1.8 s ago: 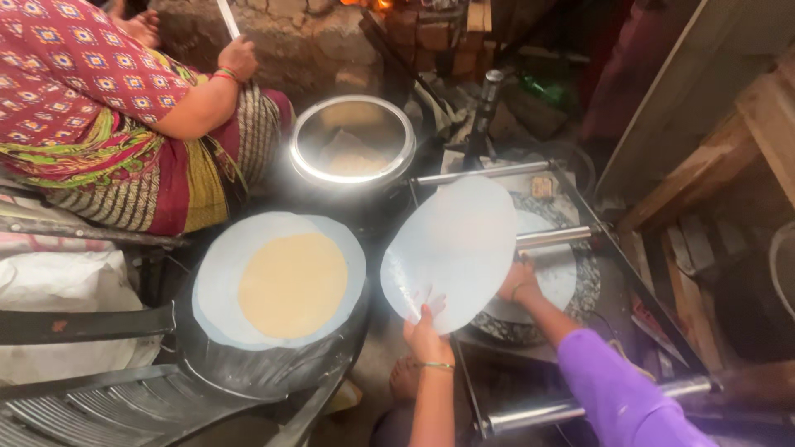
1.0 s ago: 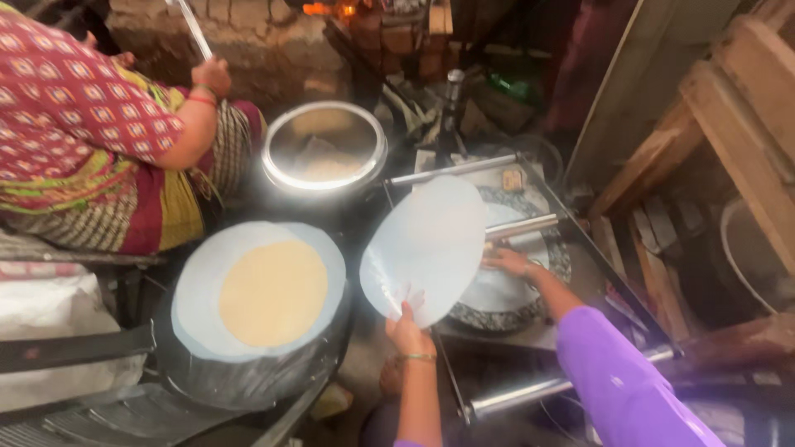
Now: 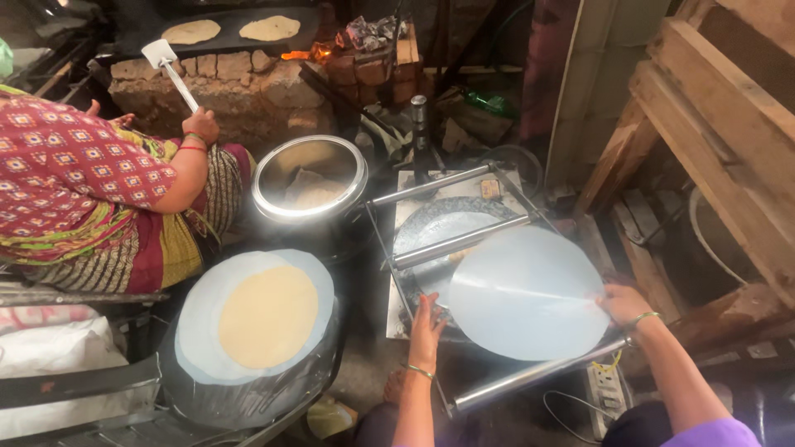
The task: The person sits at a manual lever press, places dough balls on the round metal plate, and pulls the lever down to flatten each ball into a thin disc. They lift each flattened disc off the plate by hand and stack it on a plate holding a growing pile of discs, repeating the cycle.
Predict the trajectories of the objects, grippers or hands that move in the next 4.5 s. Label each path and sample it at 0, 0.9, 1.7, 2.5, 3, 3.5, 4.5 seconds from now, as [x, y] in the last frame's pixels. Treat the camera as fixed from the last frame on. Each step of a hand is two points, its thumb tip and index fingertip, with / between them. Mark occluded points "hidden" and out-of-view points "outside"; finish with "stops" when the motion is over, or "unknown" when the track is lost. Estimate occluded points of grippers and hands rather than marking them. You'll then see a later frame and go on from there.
round translucent plastic sheet: [528, 293] [518, 285] [473, 269] [468, 258] [471, 266] stops
left hand: [419, 297]/[436, 291] [434, 307]/[442, 302] [445, 310]/[450, 306] [436, 307]/[443, 302] [484, 320]/[486, 318] [519, 395]/[507, 382] [503, 397]/[499, 386]
right hand: [594, 299]/[586, 294] [566, 300]/[557, 296] [517, 271]/[519, 275] [440, 283]/[456, 250] [521, 292]/[526, 288] [563, 356]/[564, 374] [768, 362]/outside

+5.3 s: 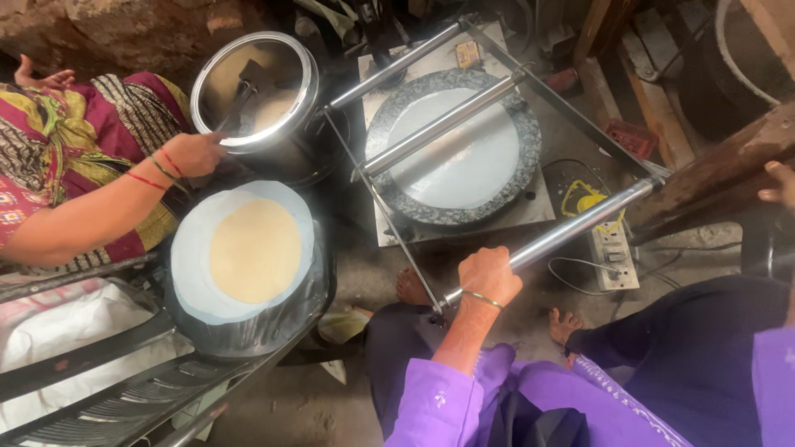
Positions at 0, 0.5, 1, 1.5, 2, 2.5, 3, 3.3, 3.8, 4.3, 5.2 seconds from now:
steel press lever frame with roller and handle: [475, 156] [464, 165] [461, 168] [462, 170] [465, 169] [461, 174] stops
dark wooden stick: [705, 221] [686, 226] [681, 233] [666, 233] [668, 232] [663, 232] [662, 233] [658, 229] [666, 231] stops
right hand: [740, 148]/[749, 153] [723, 195]/[743, 203] [707, 206]/[715, 211] [685, 211]/[692, 211] [688, 207]/[697, 212] [680, 207]/[691, 212] [670, 210]/[691, 212] [667, 207]/[691, 211] [682, 211]/[689, 214] stops

